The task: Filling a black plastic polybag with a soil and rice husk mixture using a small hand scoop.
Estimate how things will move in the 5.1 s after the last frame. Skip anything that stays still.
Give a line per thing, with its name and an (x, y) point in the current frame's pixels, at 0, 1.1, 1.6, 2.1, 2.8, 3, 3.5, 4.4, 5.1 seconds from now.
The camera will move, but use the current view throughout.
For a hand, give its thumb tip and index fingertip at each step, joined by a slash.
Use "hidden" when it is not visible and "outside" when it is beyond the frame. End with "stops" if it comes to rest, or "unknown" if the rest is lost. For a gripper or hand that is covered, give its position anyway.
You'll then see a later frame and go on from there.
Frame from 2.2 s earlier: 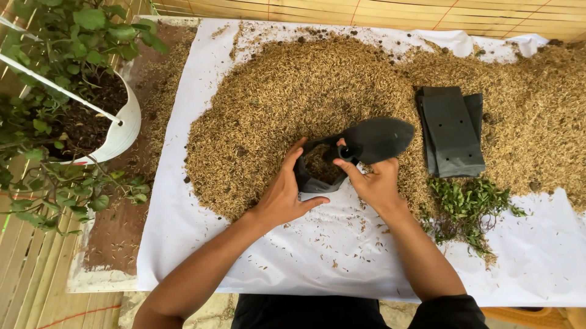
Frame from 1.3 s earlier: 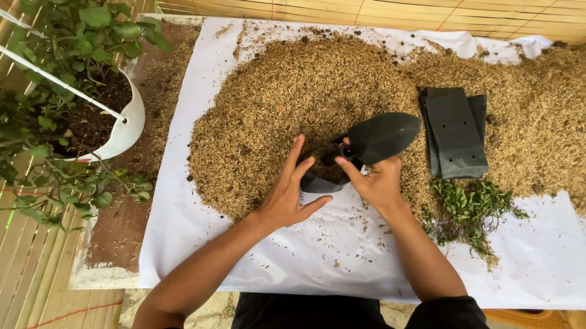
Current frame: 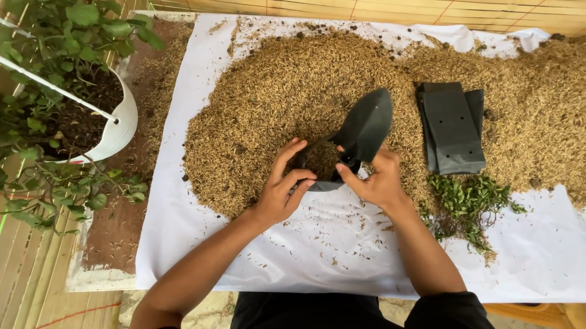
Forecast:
black hand scoop: (363, 133) (358, 145) (366, 147) (373, 135) (379, 132) (361, 136) (370, 145) (377, 137) (373, 141)
left hand: (311, 178)/(315, 175) (328, 199)/(302, 146) (318, 198)/(305, 148) (312, 198)/(302, 144) (312, 176)/(315, 176) (312, 179)/(314, 178) (327, 192)/(309, 152) (324, 197)/(307, 150) (328, 194)/(312, 150)
right hand: (336, 162)/(338, 152) (327, 163)/(330, 153) (330, 157)/(334, 144) (341, 149)/(344, 135) (348, 153)/(348, 146) (335, 168)/(340, 160) (335, 159)/(338, 151) (338, 148)/(341, 136) (337, 158)/(340, 148)

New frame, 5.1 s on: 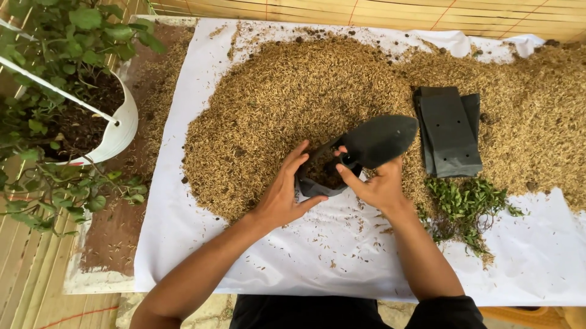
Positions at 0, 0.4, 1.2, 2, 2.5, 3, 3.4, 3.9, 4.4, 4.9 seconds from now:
black hand scoop: (371, 144) (353, 154) (360, 147) (367, 139) (366, 143) (358, 155) (365, 150) (380, 137) (374, 136) (362, 139)
left hand: (326, 196)/(310, 152) (327, 197)/(310, 151) (331, 203)/(308, 150) (322, 200)/(302, 150) (322, 190)/(315, 161) (311, 182)/(315, 182) (323, 193)/(318, 175) (323, 197)/(314, 172) (323, 197)/(306, 154) (322, 196)/(307, 152)
right hand: (335, 161)/(338, 151) (326, 172)/(327, 163) (329, 164)/(330, 153) (342, 152)/(345, 139) (337, 166)/(339, 158) (330, 185)/(332, 177) (345, 182)/(345, 175) (349, 160)/(357, 160) (344, 150)/(347, 147) (330, 160)/(332, 147)

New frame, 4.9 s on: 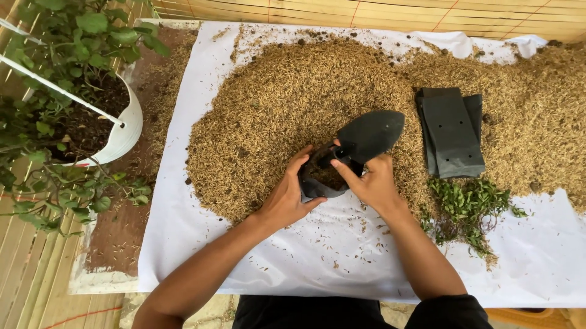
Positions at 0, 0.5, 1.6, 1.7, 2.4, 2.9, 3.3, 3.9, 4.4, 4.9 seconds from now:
black hand scoop: (364, 139) (376, 141) (393, 142) (378, 135) (369, 140) (370, 155) (366, 151) (361, 151) (363, 150) (375, 144)
left hand: (325, 197)/(310, 153) (326, 196)/(310, 154) (326, 196)/(310, 153) (325, 196)/(311, 155) (331, 198)/(313, 156) (329, 200)/(311, 153) (328, 201)/(312, 153) (329, 197)/(312, 150) (328, 198)/(313, 152) (329, 196)/(318, 166)
right hand: (332, 161)/(334, 148) (341, 150)/(343, 137) (351, 151)/(353, 143) (346, 152)/(349, 140) (339, 164)/(339, 148) (333, 165)/(334, 150) (341, 160)/(344, 147) (334, 161)/(335, 153) (330, 162)/(333, 156) (339, 153)/(343, 140)

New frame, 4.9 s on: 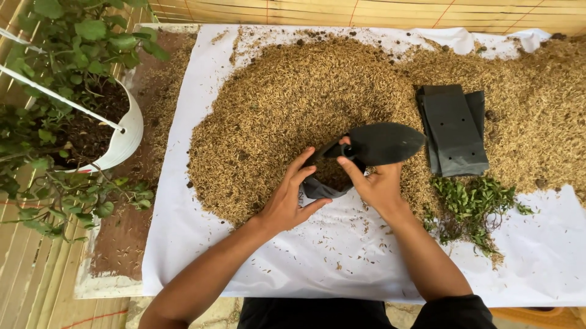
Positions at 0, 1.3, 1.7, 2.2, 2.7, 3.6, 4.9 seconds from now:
black hand scoop: (375, 145) (354, 153) (365, 156) (373, 158) (386, 144) (376, 138) (366, 144)
left hand: (330, 197)/(318, 167) (317, 186)/(321, 184) (314, 184)/(318, 183) (314, 184)/(317, 183) (330, 205)/(308, 154) (325, 203)/(309, 154) (325, 202)/(309, 155)
right hand: (339, 154)/(343, 141) (335, 184)/(333, 177) (344, 186)/(341, 179) (354, 190)/(349, 179) (355, 163)/(357, 155) (343, 159)/(345, 147) (335, 163)/(336, 151)

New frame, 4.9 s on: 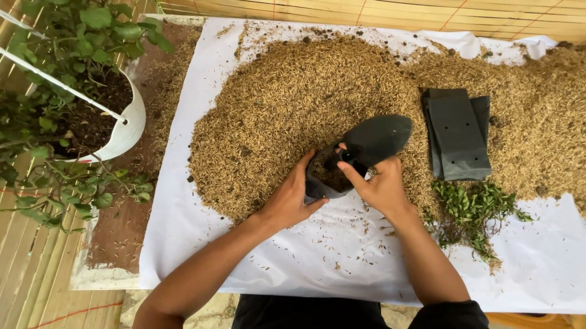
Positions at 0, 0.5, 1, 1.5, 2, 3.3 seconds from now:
black hand scoop: (371, 143) (368, 147) (384, 145) (372, 155) (386, 144) (385, 150)
right hand: (339, 162)/(340, 150) (337, 156)/(341, 145) (346, 158)/(353, 146) (341, 159)/(347, 144) (350, 151)/(355, 139) (344, 157)/(348, 143)

